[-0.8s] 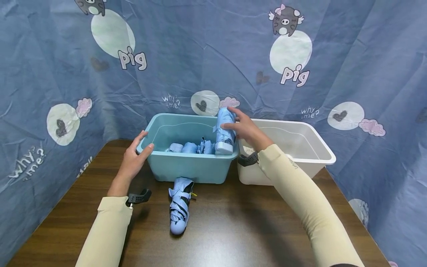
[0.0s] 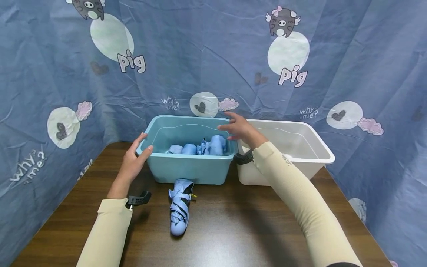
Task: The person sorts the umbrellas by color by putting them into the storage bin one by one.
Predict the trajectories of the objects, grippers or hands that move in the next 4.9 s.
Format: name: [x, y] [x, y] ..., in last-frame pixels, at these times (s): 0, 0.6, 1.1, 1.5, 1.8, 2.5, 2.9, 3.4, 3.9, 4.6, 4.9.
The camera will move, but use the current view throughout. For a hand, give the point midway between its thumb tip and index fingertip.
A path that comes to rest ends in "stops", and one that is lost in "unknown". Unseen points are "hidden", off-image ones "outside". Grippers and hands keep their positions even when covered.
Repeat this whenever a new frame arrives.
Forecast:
right hand: [215, 120] [213, 121] [207, 131] [208, 137] [210, 146] [198, 176] [192, 190] [182, 191] [174, 190] [168, 194] [170, 195]

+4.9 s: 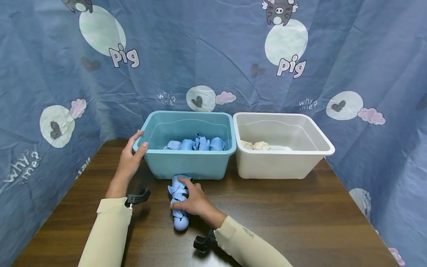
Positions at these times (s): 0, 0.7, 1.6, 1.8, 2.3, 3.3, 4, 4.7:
light blue folded umbrella with black lining: [179, 202] [181, 201] [168, 198] [168, 188] [170, 144] [168, 130] [163, 141] [163, 141]
right hand: [169, 191] [171, 190] [161, 183] [161, 172] [163, 130] [161, 119] stops

